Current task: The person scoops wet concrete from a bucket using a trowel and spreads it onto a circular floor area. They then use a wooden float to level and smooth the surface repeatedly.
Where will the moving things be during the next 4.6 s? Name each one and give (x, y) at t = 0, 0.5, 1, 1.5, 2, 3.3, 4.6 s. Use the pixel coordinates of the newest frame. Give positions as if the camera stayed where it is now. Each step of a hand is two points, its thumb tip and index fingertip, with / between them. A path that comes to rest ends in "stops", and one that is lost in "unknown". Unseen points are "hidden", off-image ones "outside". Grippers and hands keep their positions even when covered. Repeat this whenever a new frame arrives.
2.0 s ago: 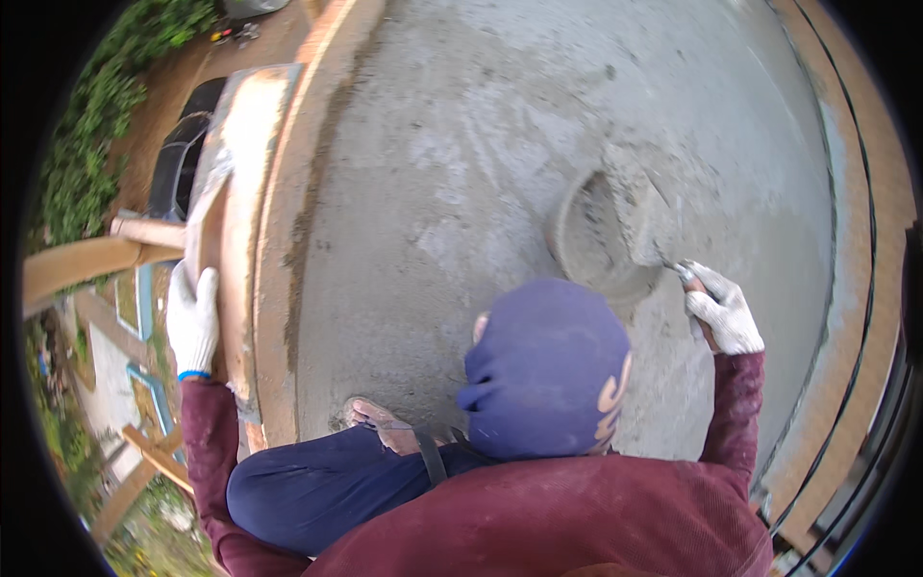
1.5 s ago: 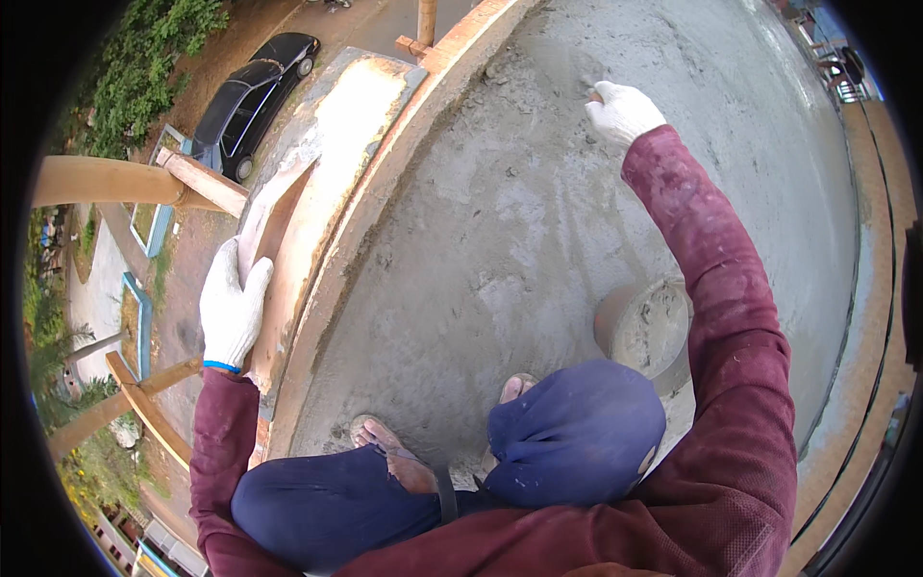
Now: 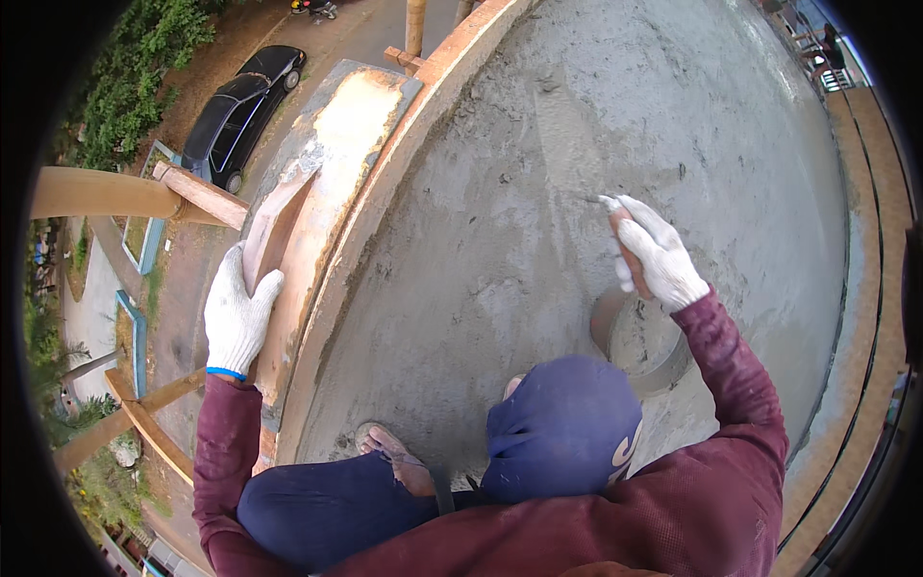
metal trowel with wooden handle: (586, 176) (720, 379) (687, 333) (667, 357) (643, 368) (646, 363) (684, 387)
long wooden float: (306, 209) (476, 237) (489, 183) (499, 121) (483, 153) (470, 171) (430, 249)
left hand: (267, 272)/(237, 248) (408, 245)/(400, 168) (475, 220)/(479, 174) (503, 117)/(493, 86) (471, 171)/(462, 129) (464, 192)/(452, 150) (431, 240)/(435, 206)
right hand: (621, 223)/(611, 206) (729, 437)/(740, 405) (711, 393)/(713, 366) (684, 405)/(686, 384) (661, 412)/(662, 393) (659, 404)/(662, 384) (670, 381)/(676, 361)

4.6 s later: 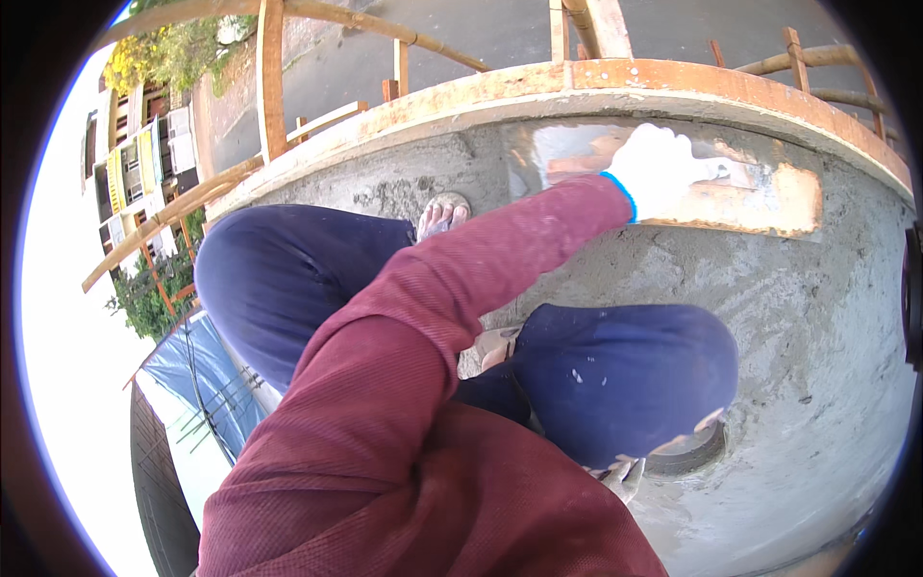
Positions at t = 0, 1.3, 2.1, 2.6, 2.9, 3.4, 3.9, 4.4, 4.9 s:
metal trowel with wooden handle: (623, 473) hidden (648, 435) (649, 428) (646, 428) (649, 426) (640, 424) (639, 427) (646, 430)
long wooden float: (678, 180) (555, 176) (709, 229) (817, 199) (764, 237) (808, 188) (831, 198) (818, 197) (745, 274)
left hand: (688, 178)/(719, 167) (509, 186)/(541, 164) (689, 224)/(725, 212) (816, 191)/(844, 172) (751, 227)/(791, 209) (806, 184)/(839, 164) (834, 197)/(859, 181) (819, 197)/(849, 181) (733, 265)/(771, 249)
right hand: (626, 459)/(643, 455) (636, 463)/(643, 453) (616, 450)/(636, 448) (612, 446)/(634, 444) (609, 448)/(630, 445) (613, 445)/(633, 443) (604, 449)/(624, 444) (606, 450)/(625, 446) (617, 447)/(634, 445)

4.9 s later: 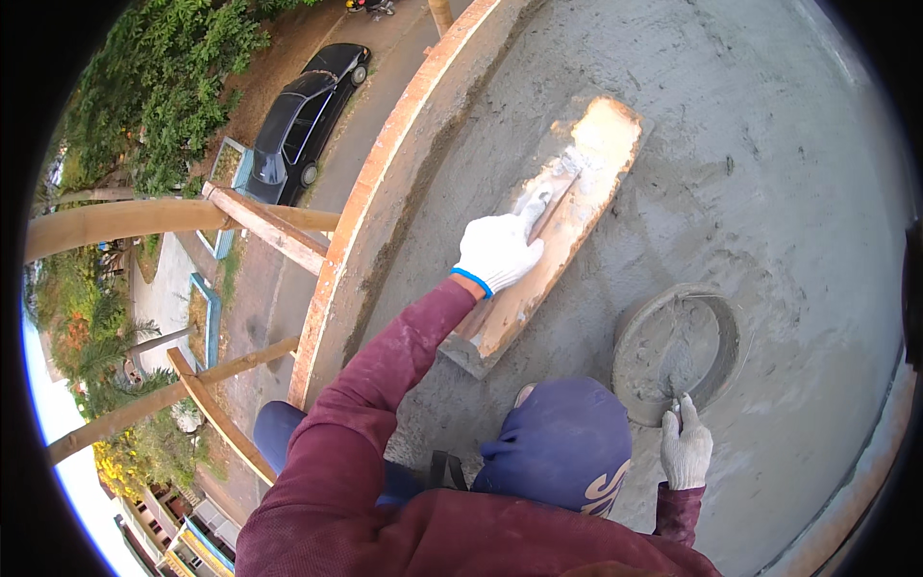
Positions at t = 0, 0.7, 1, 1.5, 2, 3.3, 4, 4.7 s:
metal trowel with wooden handle: (674, 378) (673, 377) (713, 388) (720, 398) (694, 388) (715, 294) (688, 295) (692, 342)
long wooden float: (548, 224) (585, 251) (524, 287) (502, 275) (501, 271) (508, 224) (458, 236) (474, 205)
left hand: (531, 235)/(536, 186) (580, 259)/(599, 218) (500, 326)/(508, 283) (476, 321)/(469, 282) (463, 316)/(466, 283) (502, 240)/(506, 199) (443, 262)/(437, 216) (467, 220)/(463, 177)
right hand: (670, 417)/(683, 396) (670, 419)/(683, 398) (724, 454)/(732, 431) (728, 446)/(738, 427) (704, 447)/(714, 423) (709, 360)/(726, 333) (688, 380)/(709, 347) (686, 417)/(704, 385)

